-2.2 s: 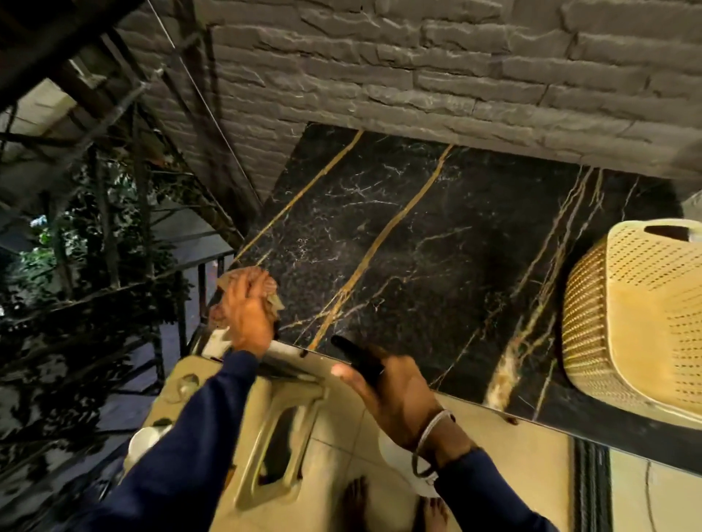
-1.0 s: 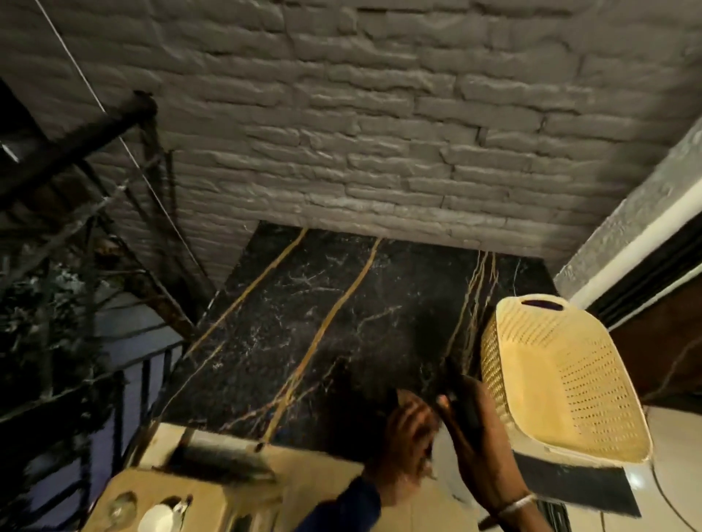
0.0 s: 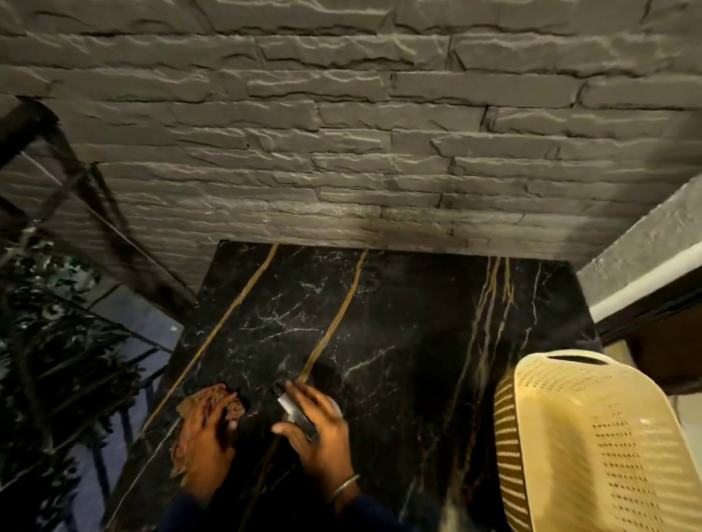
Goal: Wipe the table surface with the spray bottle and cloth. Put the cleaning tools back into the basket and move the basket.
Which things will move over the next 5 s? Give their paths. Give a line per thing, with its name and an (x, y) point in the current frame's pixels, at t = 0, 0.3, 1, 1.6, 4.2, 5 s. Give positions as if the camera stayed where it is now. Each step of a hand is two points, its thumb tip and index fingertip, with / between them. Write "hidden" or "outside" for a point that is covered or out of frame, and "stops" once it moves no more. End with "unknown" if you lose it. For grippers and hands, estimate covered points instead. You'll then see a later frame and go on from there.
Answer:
reddish-brown cloth: (204, 419) (209, 414) (499, 320) (538, 426) (236, 361) (236, 361)
white spray bottle with black nozzle: (305, 417) (306, 421) (626, 438) outside (198, 447) (198, 447)
cream perforated plastic basket: (592, 450) (592, 450) (592, 450) (592, 450) (232, 387) (257, 371)
left hand: (226, 438)/(223, 402) (231, 426)/(232, 405) (517, 340)/(548, 326) (581, 456)/(598, 458) (186, 326)/(185, 316) (87, 421)/(97, 399)
right hand: (274, 416)/(282, 380) (287, 417)/(296, 400) (604, 401)/(615, 407) outside/(640, 525) (236, 465)/(246, 467) (221, 455)/(244, 425)

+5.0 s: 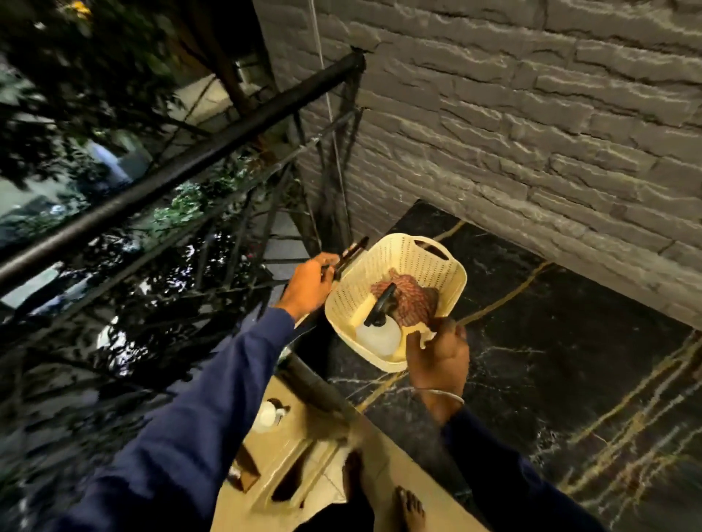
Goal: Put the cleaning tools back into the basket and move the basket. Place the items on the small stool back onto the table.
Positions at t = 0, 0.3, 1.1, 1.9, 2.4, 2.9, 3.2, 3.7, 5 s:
wooden napkin holder: (241, 469) (241, 469) (214, 457) (204, 402) (427, 235) (591, 271) (588, 290) (580, 288) (565, 281)
white cup: (265, 415) (265, 415) (253, 420) (222, 350) (522, 237) (701, 318) (686, 318) (650, 312) (638, 307)
left hand: (329, 270)/(335, 261) (249, 359)/(255, 348) (227, 448)/(210, 452) (203, 410)/(183, 407) (429, 255)/(409, 214) (591, 276)/(586, 250) (585, 290)/(589, 272) (582, 280)/(590, 268) (355, 243)/(346, 223)
right hand: (415, 333)/(433, 324) (314, 342)/(315, 338) (252, 439)/(248, 400) (208, 374)/(217, 328) (502, 252)/(540, 217) (695, 326)/outside (680, 324)/outside (651, 320)/(673, 299) (387, 258)/(387, 246)

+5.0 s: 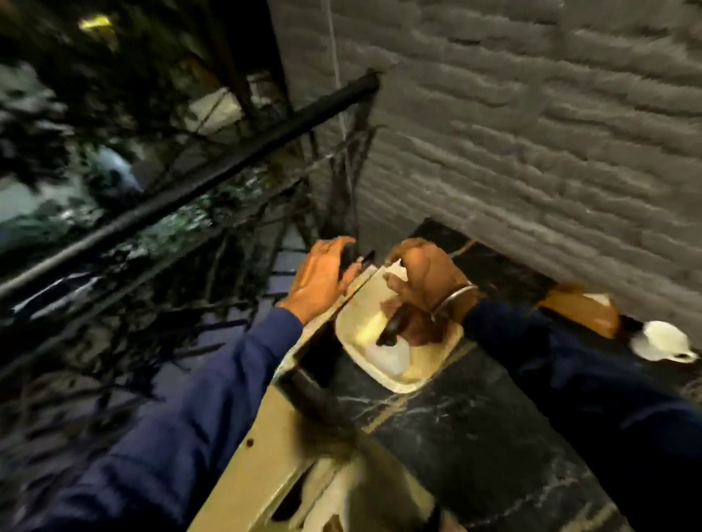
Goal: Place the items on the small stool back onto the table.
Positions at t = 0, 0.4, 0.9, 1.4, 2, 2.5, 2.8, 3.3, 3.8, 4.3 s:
white cup: (191, 446) (191, 446) (193, 441) (195, 435) (298, 267) outside outside outside outside outside
small clear glass: hidden hidden (219, 406) (219, 404) (360, 280) outside outside outside outside outside
left hand: (358, 265)/(349, 244) (177, 396)/(177, 380) (207, 446)/(190, 435) (205, 445)/(194, 439) (310, 299)/(308, 259) (693, 377)/(677, 322) outside outside outside (631, 291)/(618, 256)
right hand: (390, 280)/(390, 268) (235, 365)/(237, 365) (228, 427)/(220, 391) (231, 414)/(230, 398) (372, 302)/(369, 267) outside outside outside outside (666, 320)/(667, 314)

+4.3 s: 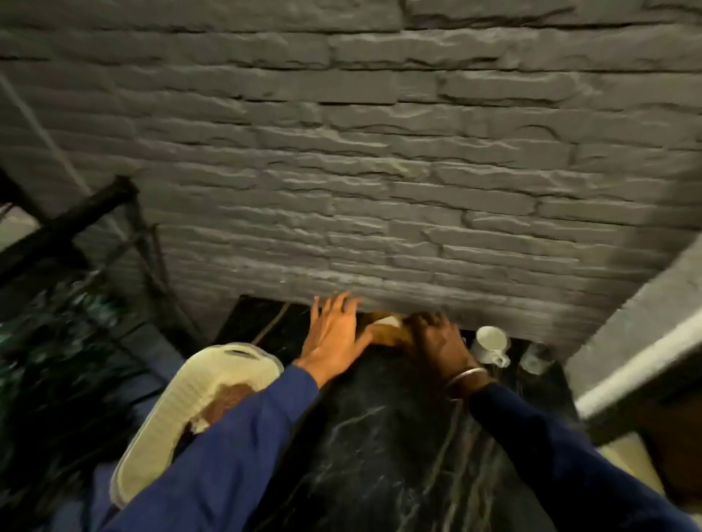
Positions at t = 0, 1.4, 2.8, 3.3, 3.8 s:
cream perforated plastic basket: (192, 417) outside outside outside outside
left hand: (372, 325)/(358, 297) outside outside outside outside
right hand: (398, 342)/(408, 331) (11, 508)/(34, 493) outside outside outside

